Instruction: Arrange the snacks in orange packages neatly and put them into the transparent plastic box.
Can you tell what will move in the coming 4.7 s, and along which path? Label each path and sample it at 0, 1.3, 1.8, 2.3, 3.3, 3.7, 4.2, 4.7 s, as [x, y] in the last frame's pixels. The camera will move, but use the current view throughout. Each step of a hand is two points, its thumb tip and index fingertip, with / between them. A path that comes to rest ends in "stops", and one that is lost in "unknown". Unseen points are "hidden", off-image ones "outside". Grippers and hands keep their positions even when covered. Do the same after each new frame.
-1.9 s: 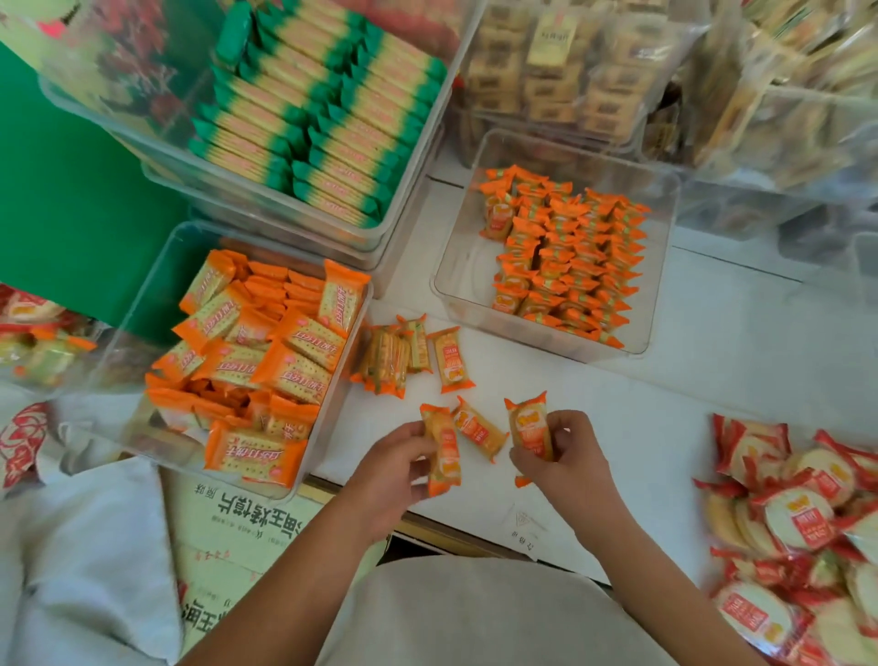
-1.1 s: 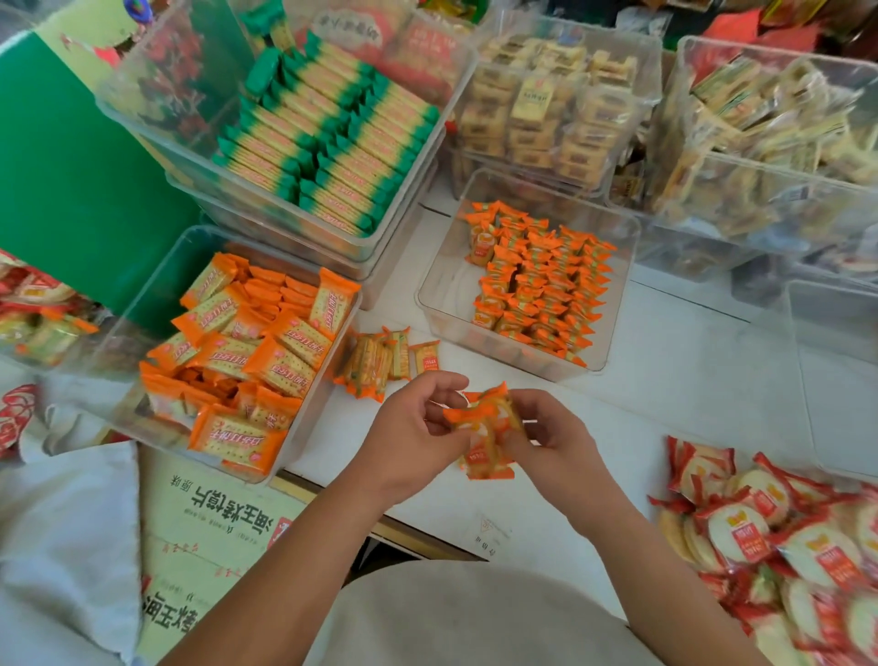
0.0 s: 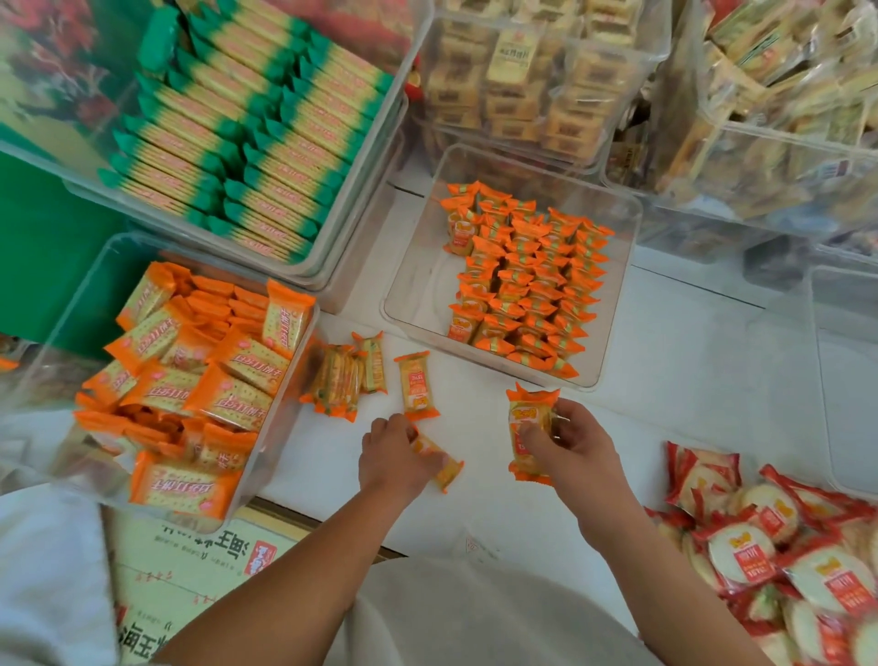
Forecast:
small orange snack packet: [530, 434] [473, 306] [459, 263] [451, 251] [446, 267] stops
small orange snack packet: [536, 428] [479, 291] [474, 245] [449, 231] hidden hidden hidden hidden
small orange snack packet: [438, 461] [468, 304] [451, 259] [447, 249] hidden hidden hidden hidden
small orange snack packet: [416, 384] [416, 384] [416, 384] [416, 384] [412, 375] [459, 416] [475, 436] [483, 466]
small orange snack packet: [343, 382] [343, 382] [343, 382] [343, 382] [364, 379] [397, 423] [416, 406] [421, 441]
small orange snack packet: [331, 379] [331, 379] [331, 379] [331, 379] [383, 432] [406, 455] [423, 481] [423, 481]
small orange snack packet: [317, 375] hidden hidden hidden [341, 361] [383, 403] [381, 413] [381, 413]
left hand: [444, 457]/[417, 437] [473, 313]/[474, 274] [455, 263]/[444, 216] [435, 265]/[438, 234] [370, 405]/[358, 360] [396, 446]/[390, 400] [420, 421]/[411, 407] [434, 475]/[429, 450]
right hand: [524, 423]/[532, 406] [479, 295]/[476, 266] [455, 263]/[459, 223] [441, 266]/[449, 222] [401, 415]/[409, 377] [449, 445]/[463, 431] [483, 446]/[487, 430] [496, 467]/[479, 447]

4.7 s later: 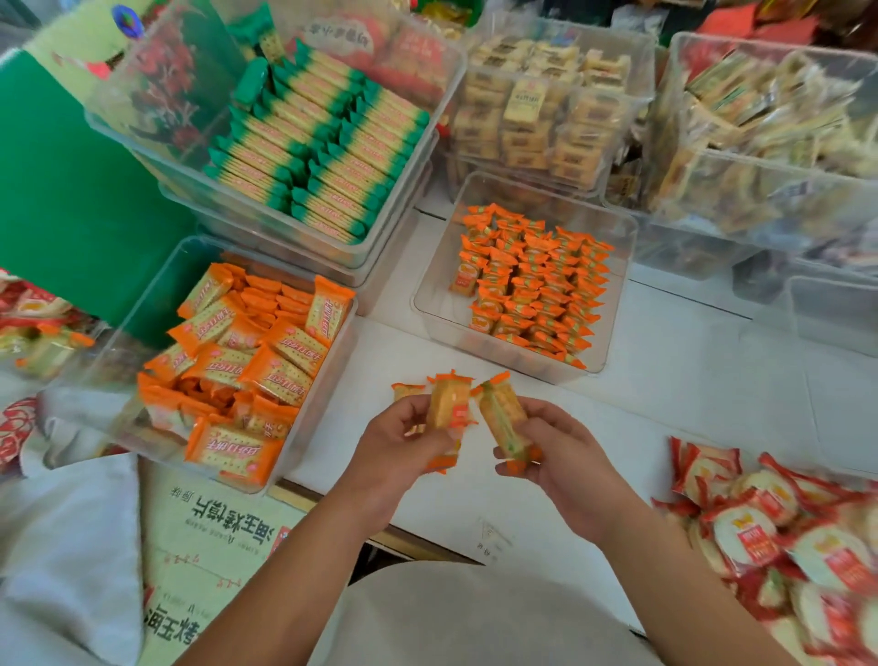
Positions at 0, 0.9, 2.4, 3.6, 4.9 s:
small orange snack packet: [505, 420] [496, 440] [539, 431] [478, 242] hidden
small orange snack packet: [449, 405] [443, 448] [532, 434] [473, 258] hidden
small orange snack packet: [442, 455] [442, 455] [457, 440] [463, 264] hidden
left hand: [462, 428]/[457, 408] [444, 463]/[436, 407] [465, 458]/[453, 436] [416, 263]/[430, 250] [417, 398]/[401, 394]
right hand: [515, 426]/[500, 410] [499, 422]/[497, 404] [544, 416]/[556, 387] [456, 264]/[477, 232] [452, 416]/[466, 397]

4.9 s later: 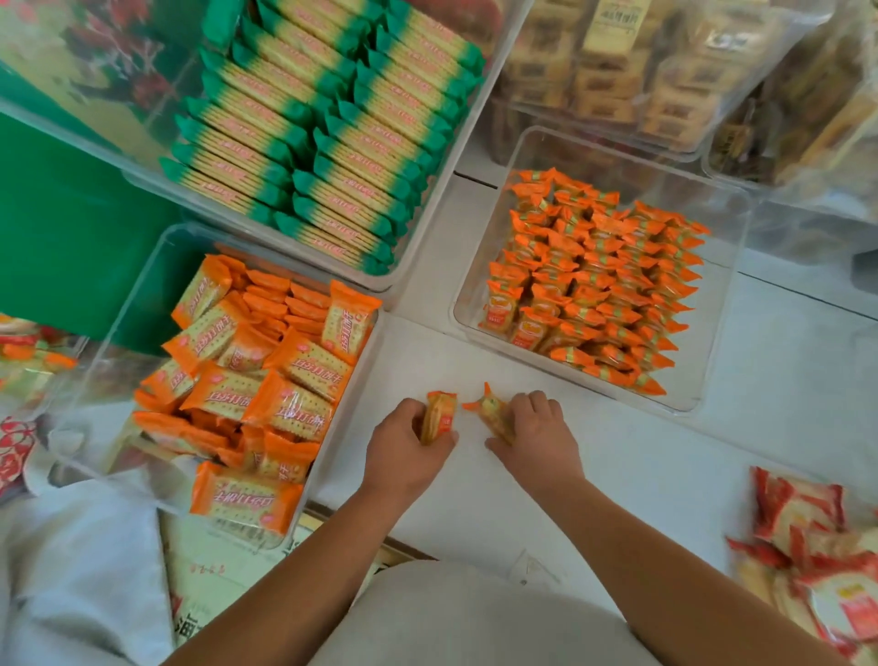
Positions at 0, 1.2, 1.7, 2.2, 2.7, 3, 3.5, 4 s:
small orange snack packet: [495, 415] [641, 305] [575, 291] [531, 329] [528, 332] [529, 330] [542, 333] hidden
small orange snack packet: [439, 416] [515, 314] [504, 311] [497, 314] [499, 319] [501, 319] [506, 322] hidden
clear plastic box of small orange snacks: [604, 271] [604, 271] [604, 271] [604, 271] [604, 271] [604, 271] [595, 271] [563, 265]
left hand: [456, 428]/[436, 422] [490, 317]/[508, 311] [480, 281]/[501, 271] [476, 313]/[487, 302] [478, 317]/[489, 308] [480, 317]/[487, 309] [547, 357]/[539, 354] [538, 373]/[520, 352]
right hand: [494, 438]/[510, 415] [645, 323]/[667, 301] [559, 312]/[570, 302] [536, 328]/[532, 315] [529, 345]/[523, 336] [531, 328]/[519, 323] [644, 394]/[673, 364] [654, 394]/[676, 366]

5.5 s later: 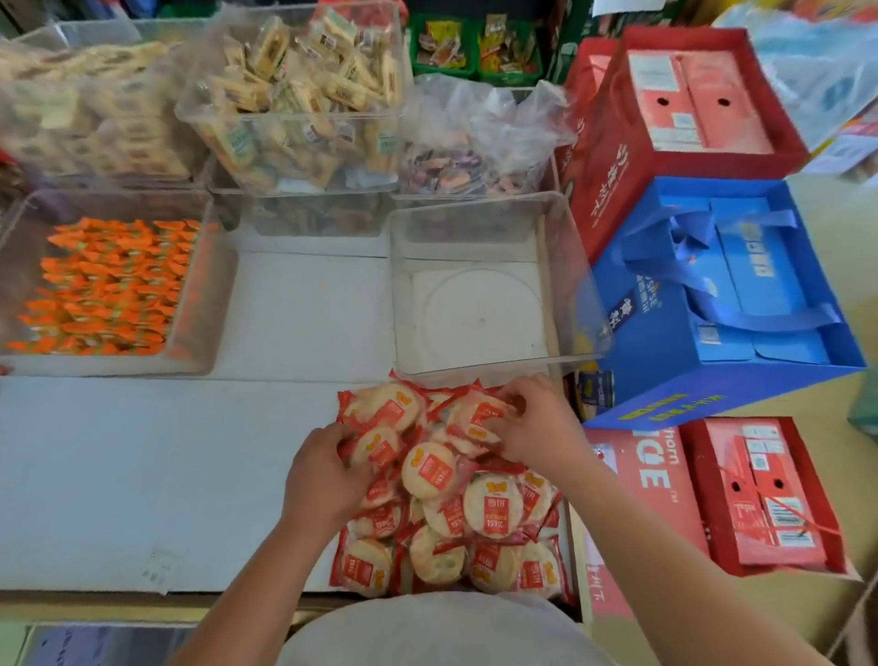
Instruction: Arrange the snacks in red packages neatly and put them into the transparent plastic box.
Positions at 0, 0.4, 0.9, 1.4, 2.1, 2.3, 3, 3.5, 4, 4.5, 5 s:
red round rice cracker packet: [375, 450] [432, 416] [449, 445] [447, 445] [511, 459] [512, 467] [505, 462] [436, 401] [447, 300] [444, 272] [417, 257]
red round rice cracker packet: [479, 417] [510, 413] [510, 429] [504, 435] [521, 454] [519, 462] [512, 455] [457, 394] [451, 287] [448, 256] [415, 242]
red round rice cracker packet: hidden hidden hidden hidden [413, 467] [420, 456] [438, 455] [418, 405] [444, 312] [440, 284] [418, 269]
left hand: [372, 466]/[355, 432] [437, 417]/[430, 407] [443, 465]/[436, 431] [429, 465]/[426, 433] [415, 512]/[386, 463] [429, 508]/[407, 451] [428, 476]/[414, 445] [399, 398]/[394, 360] [428, 295]/[409, 261] [395, 280]/[381, 265] [379, 272]/[374, 259]
right hand: [483, 421]/[500, 404] [507, 420]/[527, 388] [515, 437]/[531, 418] [516, 453]/[516, 426] [504, 457]/[531, 441] [506, 466]/[529, 450] [508, 461]/[525, 422] [475, 387]/[488, 344] [452, 295]/[463, 273] [433, 289]/[450, 256] [420, 269]/[430, 231]

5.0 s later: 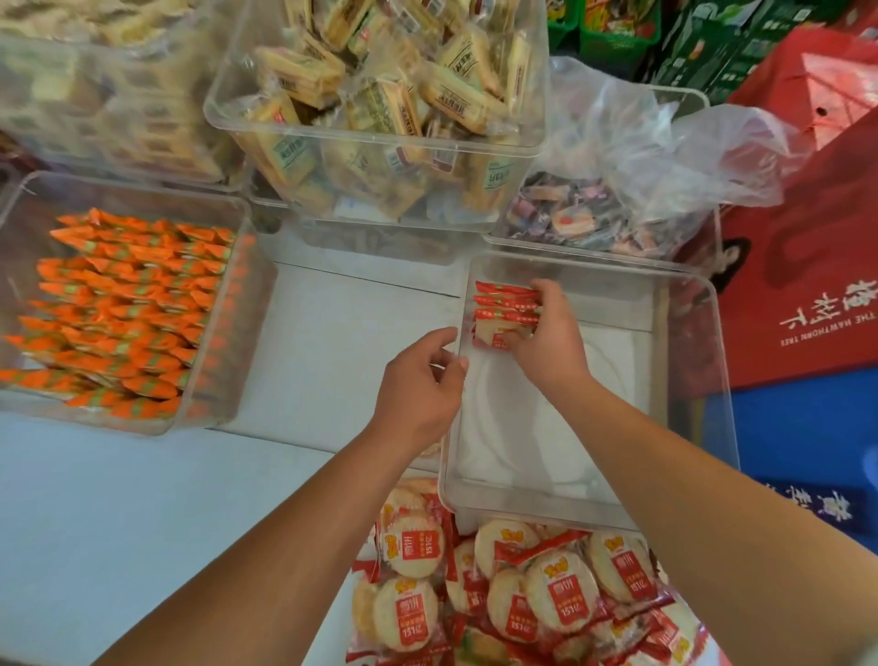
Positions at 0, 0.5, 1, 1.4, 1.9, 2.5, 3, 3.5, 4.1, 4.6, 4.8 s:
red round rice cracker packet: hidden [425, 431] [389, 511] [407, 554] [415, 570] outside outside outside outside [543, 493] [543, 404]
red round rice cracker packet: [560, 589] [560, 589] [520, 583] [489, 578] [528, 587] [493, 658] outside outside outside [553, 463] [552, 382]
red round rice cracker packet: [405, 612] [405, 612] [405, 612] [405, 612] [405, 612] [412, 610] [418, 608] outside outside [529, 496] [533, 415]
left hand: [462, 354]/[455, 327] [423, 442]/[410, 382] [371, 496]/[367, 497] [385, 571]/[366, 557] [406, 572]/[393, 561] outside [427, 642]/[384, 580] outside outside [507, 534]/[502, 455] [456, 418]/[450, 377]
right hand: [508, 334]/[529, 285] [531, 364]/[549, 353] [438, 585]/[454, 548] [479, 643]/[510, 655] [562, 661]/[561, 646] outside outside outside outside [534, 555]/[547, 479] [532, 441]/[559, 388]

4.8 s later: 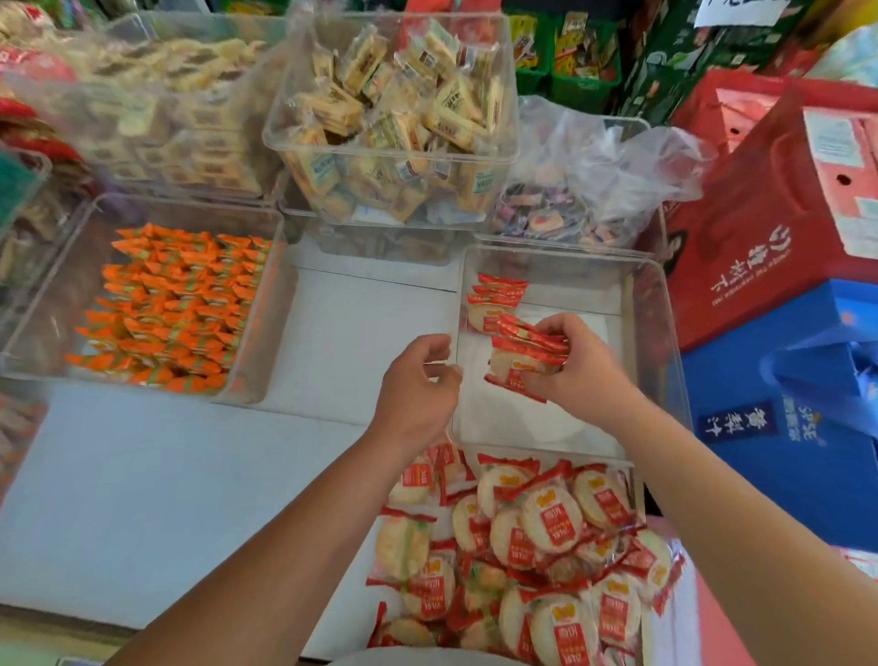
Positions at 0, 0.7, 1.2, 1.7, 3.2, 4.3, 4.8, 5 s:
red round rice cracker packet: [525, 357] [495, 330] [494, 339] stops
red round rice cracker packet: [532, 342] [498, 318] stops
red round rice cracker packet: [519, 369] [491, 341] [490, 350] stops
red round rice cracker packet: [413, 477] [413, 477] [408, 485] [431, 536] outside outside outside [529, 628]
red round rice cracker packet: [402, 545] [402, 545] [402, 545] [402, 545] [411, 597] outside [518, 626] [522, 585]
red round rice cracker packet: hidden hidden hidden hidden hidden [403, 558] [413, 613] [430, 609]
left hand: [457, 366]/[450, 338] [434, 369]/[432, 355] [409, 506]/[400, 453] [413, 547]/[419, 528] outside/[384, 649] [385, 601]/[407, 550] [383, 592]/[391, 565] [404, 618]/[393, 564]
right hand: [517, 384]/[537, 342] [485, 345]/[525, 306] [506, 416]/[511, 407] [458, 568]/[470, 526] outside outside outside/[558, 600] [514, 633]/[569, 545]

